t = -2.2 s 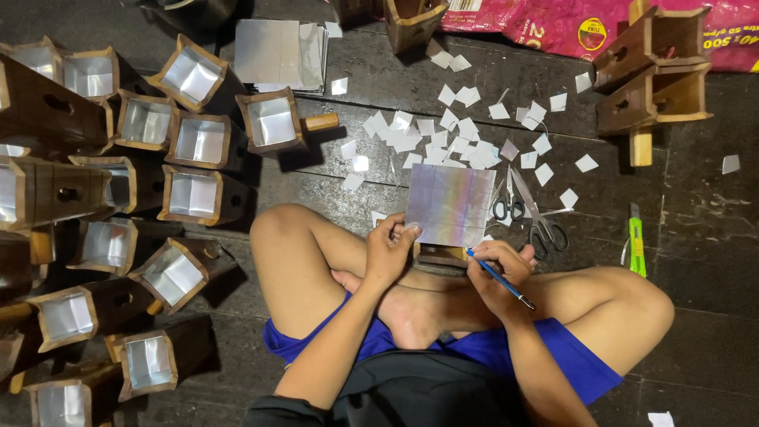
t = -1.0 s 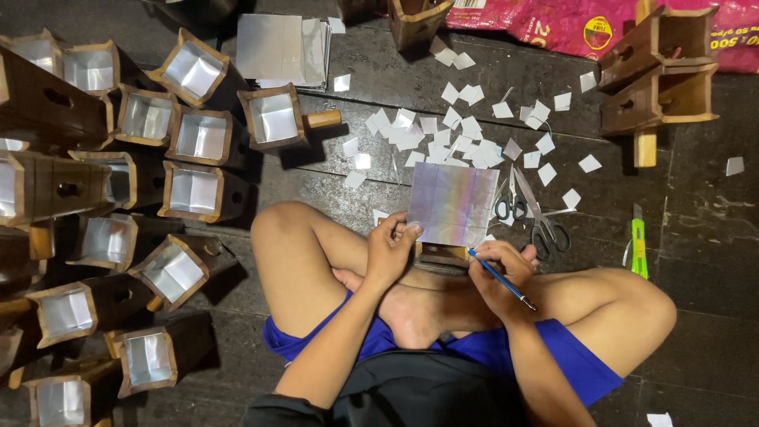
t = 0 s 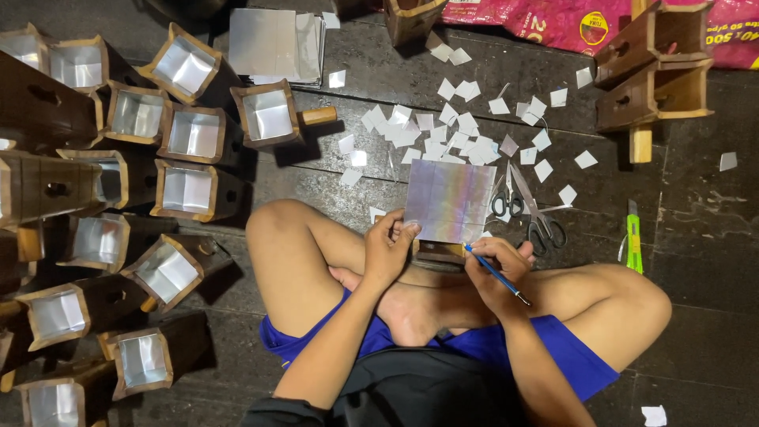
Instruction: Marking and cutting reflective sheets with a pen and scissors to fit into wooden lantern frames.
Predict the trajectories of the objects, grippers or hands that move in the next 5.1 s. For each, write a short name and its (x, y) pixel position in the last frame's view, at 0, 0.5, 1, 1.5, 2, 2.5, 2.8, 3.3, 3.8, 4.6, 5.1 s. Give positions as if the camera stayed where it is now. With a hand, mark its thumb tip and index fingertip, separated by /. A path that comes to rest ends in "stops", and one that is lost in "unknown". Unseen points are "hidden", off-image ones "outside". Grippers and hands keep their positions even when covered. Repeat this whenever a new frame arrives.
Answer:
blue pen: (498, 275) (498, 276) (501, 273) (501, 273) (479, 271) (450, 263) (450, 264) (450, 265) (451, 265) (522, 281) (458, 286)
right hand: (467, 252)/(472, 256) (468, 251)/(473, 257) (471, 250)/(474, 256) (469, 249)/(475, 254) (448, 243)/(451, 248) (426, 243)/(432, 248) (426, 244)/(432, 249) (424, 244)/(431, 248) (425, 245)/(432, 249) (502, 247)/(504, 253) (514, 282)/(503, 266)

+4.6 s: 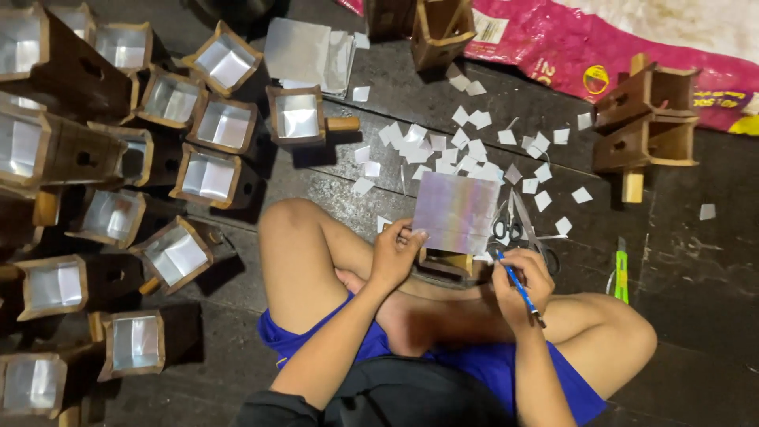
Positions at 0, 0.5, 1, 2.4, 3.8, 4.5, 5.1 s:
square reflective metal sheet: (455, 213) (452, 212) (447, 249) (451, 149) (510, 268) (502, 262) (498, 264)
blue pen: (519, 287) (459, 292) hidden (462, 295) hidden hidden hidden
small black-handled scissors: (509, 223) (509, 223) (509, 223) (526, 223) (528, 377) (518, 365) (522, 379)
left hand: (423, 237)/(418, 225) (415, 240)/(414, 228) (417, 269)/(410, 251) (438, 204)/(441, 188) (498, 322)/(496, 328) (494, 312)/(495, 310) (490, 314)/(490, 312)
right hand: (499, 262)/(501, 266) (507, 296)/(498, 281) (486, 279)/(493, 264) (527, 239)/(540, 231) (518, 410)/(494, 379) (507, 396)/(487, 371) (515, 410)/(498, 397)

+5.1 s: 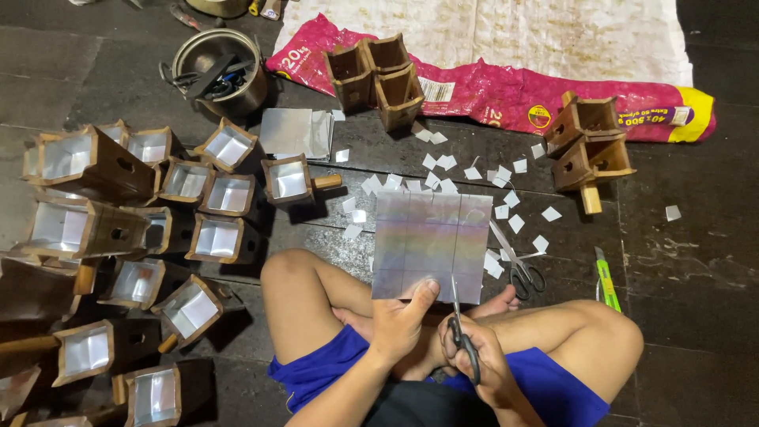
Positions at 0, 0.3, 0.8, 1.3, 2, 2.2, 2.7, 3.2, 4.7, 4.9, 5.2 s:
square reflective metal sheet: (431, 247) (428, 240) (431, 243) (433, 243) (438, 239) (435, 237) (445, 223) (454, 225) stops
left hand: (432, 286)/(434, 287) (429, 281)/(432, 278) (431, 283)/(432, 274) (433, 285)/(436, 278) (438, 293)/(441, 278) (428, 282)/(434, 294) (426, 273)/(425, 256) (410, 260)/(416, 252) (426, 269)/(424, 272) (426, 269)/(424, 269) (427, 268)/(427, 267)
right hand: (457, 353)/(454, 360) (451, 347)/(455, 358) (456, 344)/(457, 358) (457, 340)/(457, 356) (452, 342)/(451, 352) (451, 350)/(437, 362) (454, 365)/(457, 374) (447, 357)/(448, 367) (450, 335)/(444, 342) (452, 338)/(450, 348) (452, 340)/(449, 347)

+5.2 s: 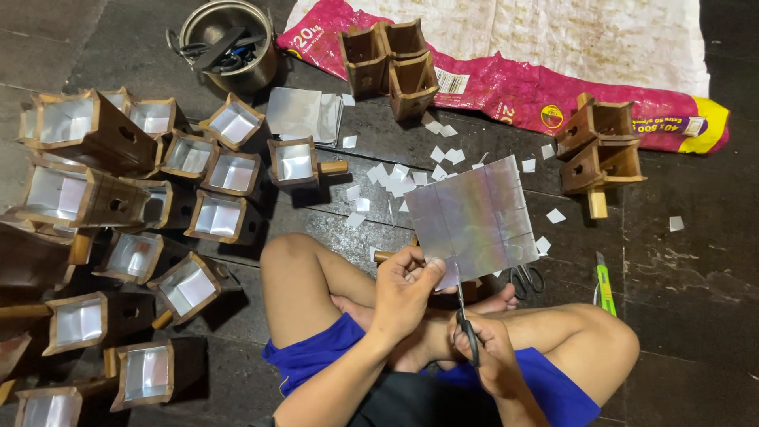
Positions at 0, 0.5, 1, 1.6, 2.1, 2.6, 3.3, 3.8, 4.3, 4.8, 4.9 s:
square reflective metal sheet: (471, 222) (476, 225) (478, 227) (479, 230) (470, 229) (470, 250) (457, 249) (428, 231) stops
small black-handled scissors: (464, 316) (467, 317) (468, 316) (467, 317) (554, 299) (530, 280) (515, 283) (488, 300) (464, 332) (457, 325) (454, 321)
left hand: (439, 266)/(438, 264) (442, 272)/(439, 273) (446, 273)/(445, 274) (445, 271)/(443, 274) (426, 260)/(428, 260) (421, 295)/(430, 276) (448, 324)/(453, 268) (425, 264)/(425, 276) (423, 262)/(424, 266) (415, 261)/(418, 263) (415, 264)/(422, 258)
right hand: (458, 340)/(453, 346) (463, 335)/(453, 340) (466, 333)/(460, 346) (457, 333)/(456, 345) (518, 313)/(526, 295) (506, 293)/(526, 278) (490, 294)/(509, 280) (463, 318)/(465, 302) (455, 358)/(453, 349) (450, 349)/(448, 346) (449, 345)/(444, 342)

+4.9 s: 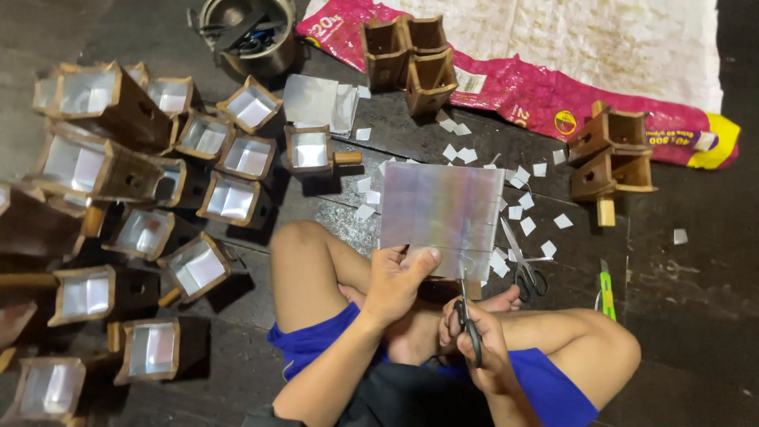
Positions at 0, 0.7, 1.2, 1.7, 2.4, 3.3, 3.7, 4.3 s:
square reflective metal sheet: (440, 222) (448, 225) (444, 225) (448, 223) (450, 230) (453, 233) (456, 235) (461, 232)
small black-handled scissors: (466, 316) (467, 308) (466, 314) (469, 315) (475, 318) (474, 315) (474, 319) (512, 300)
left hand: (430, 257)/(436, 251) (439, 260)/(441, 263) (436, 260)/(439, 266) (439, 259)/(442, 267) (445, 266)/(447, 271) (448, 266)/(436, 290) (449, 270)/(447, 271) (439, 275)/(417, 228)
right hand: (461, 338)/(454, 336) (459, 331)/(453, 328) (460, 336)/(452, 339) (462, 335)/(458, 341) (468, 332)/(458, 333) (466, 334)/(463, 342) (464, 339)/(462, 347) (492, 316)/(507, 289)

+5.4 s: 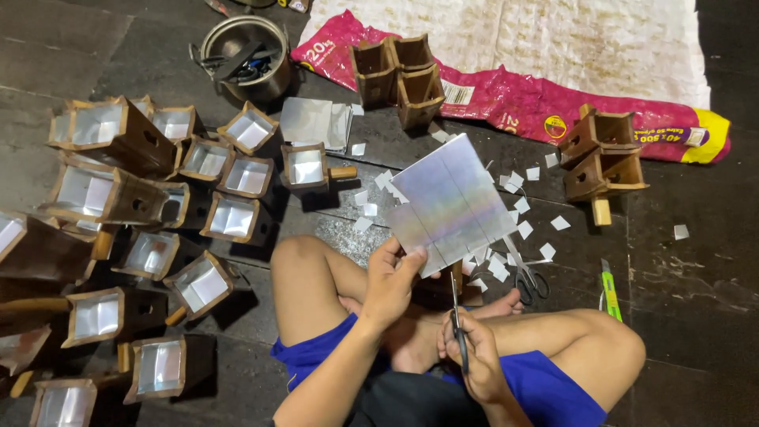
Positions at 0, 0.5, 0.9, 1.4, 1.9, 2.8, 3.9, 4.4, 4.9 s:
square reflective metal sheet: (451, 204) (477, 227) (472, 226) (479, 228) (477, 224) (478, 227) (479, 224) (463, 223) (465, 252)
small black-handled scissors: (457, 323) (459, 315) (459, 315) (461, 318) (462, 316) (465, 314) (467, 315) (521, 306) (522, 275)
left hand: (420, 253)/(427, 243) (441, 270)/(448, 265) (441, 273)/(446, 262) (445, 274)/(452, 264) (443, 271)/(450, 254) (446, 274)/(453, 260) (444, 273)/(445, 272) (425, 261)/(431, 252) (426, 290)/(433, 257)
right hand: (448, 342)/(446, 345) (452, 334)/(446, 333) (453, 333)/(447, 337) (453, 336)/(445, 335) (453, 337)/(453, 344) (459, 330)/(455, 340) (459, 331)/(457, 339) (500, 318)/(491, 306) (507, 294)/(539, 275)

